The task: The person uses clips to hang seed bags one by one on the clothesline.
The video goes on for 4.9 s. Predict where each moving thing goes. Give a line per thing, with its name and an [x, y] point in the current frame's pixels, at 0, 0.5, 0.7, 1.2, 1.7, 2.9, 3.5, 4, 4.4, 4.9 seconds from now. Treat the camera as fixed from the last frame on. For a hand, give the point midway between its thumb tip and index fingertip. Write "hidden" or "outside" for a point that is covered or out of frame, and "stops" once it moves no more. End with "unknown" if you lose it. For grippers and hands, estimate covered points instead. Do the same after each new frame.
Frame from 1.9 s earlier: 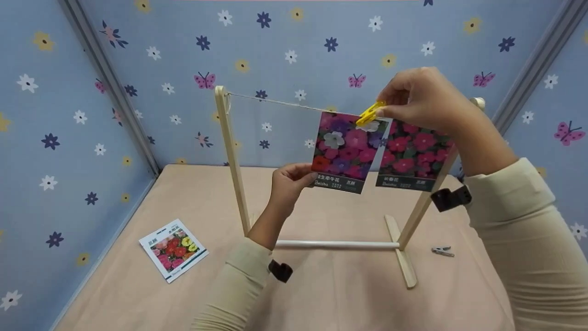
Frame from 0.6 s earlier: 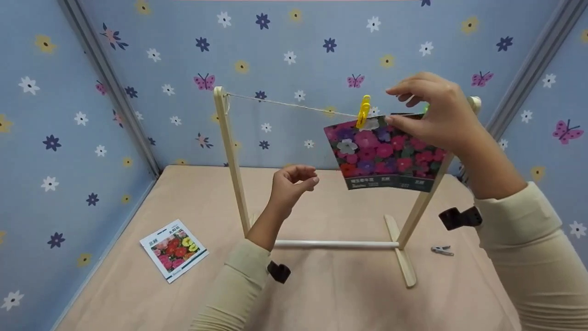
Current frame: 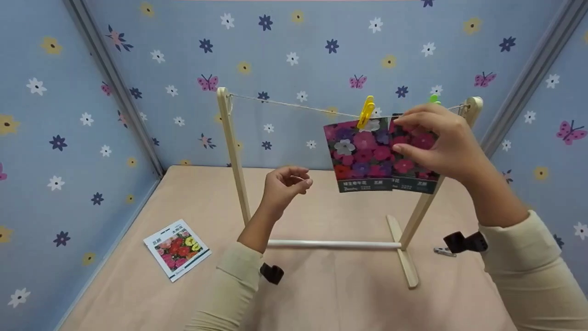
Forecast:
left hand: [303, 173] [301, 182] [298, 187] [283, 194] [259, 204] [203, 223] [182, 241] [166, 253] [163, 257] [160, 260]
right hand: [389, 133] [393, 154] [396, 162] [408, 181] [423, 199] [449, 232] [447, 244] [449, 249] [447, 248] [442, 245]

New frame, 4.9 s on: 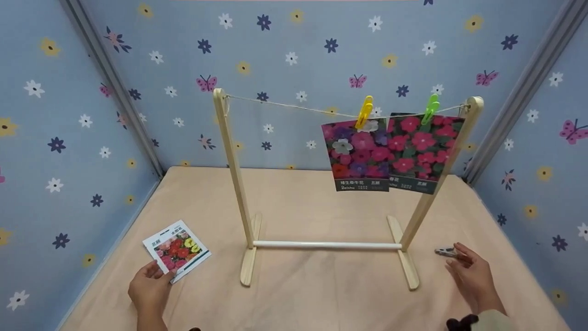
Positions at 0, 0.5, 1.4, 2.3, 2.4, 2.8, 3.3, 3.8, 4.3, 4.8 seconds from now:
white seed bag with flower picture: [175, 251] [186, 249] [199, 250] [199, 249] [199, 248] [201, 246] [198, 240] [203, 236] [209, 230] [197, 221]
gray clip: [447, 252] [444, 253] [441, 253] [441, 252] [442, 252] [443, 252] [443, 251] [440, 248] [442, 246] [440, 237]
left hand: [160, 262] [166, 263] [170, 264] [170, 264] [170, 263] [171, 261] [171, 255] [174, 250] [180, 245] [174, 238]

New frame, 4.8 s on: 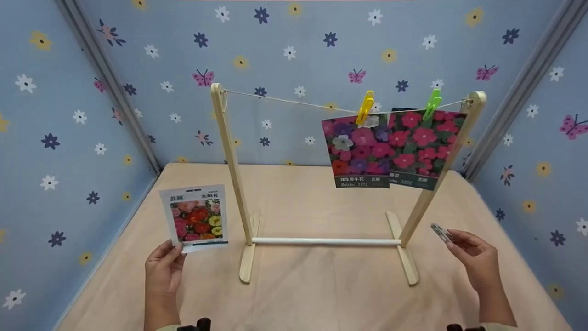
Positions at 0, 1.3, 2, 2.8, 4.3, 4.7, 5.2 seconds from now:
white seed bag with flower picture: [196, 219] [244, 210] [259, 194] [272, 166] [279, 146] stops
gray clip: [441, 234] [409, 219] [385, 204] [367, 170] [308, 100] [301, 94] [298, 102]
left hand: [172, 236] [216, 225] [229, 211] [240, 185] [245, 167] stops
right hand: [441, 233] [412, 217] [388, 200] [372, 165] [315, 92] [306, 87] [302, 94]

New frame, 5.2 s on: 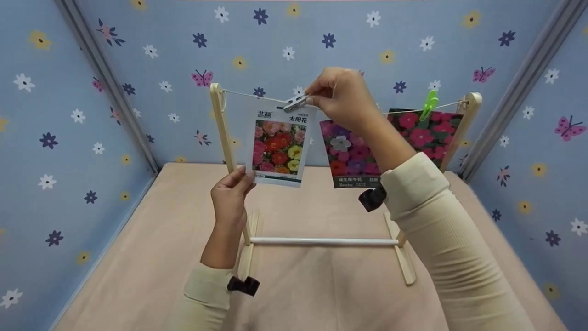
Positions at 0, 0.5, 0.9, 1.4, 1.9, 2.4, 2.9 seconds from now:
white seed bag with flower picture: [279, 145] [281, 146] [283, 150] [296, 147] stops
left hand: [244, 166] [246, 166] [247, 168] [249, 170] [253, 175] [247, 183] [237, 193]
right hand: [300, 94] [298, 97] [295, 96] [303, 98] [315, 105] [339, 140] [365, 177]

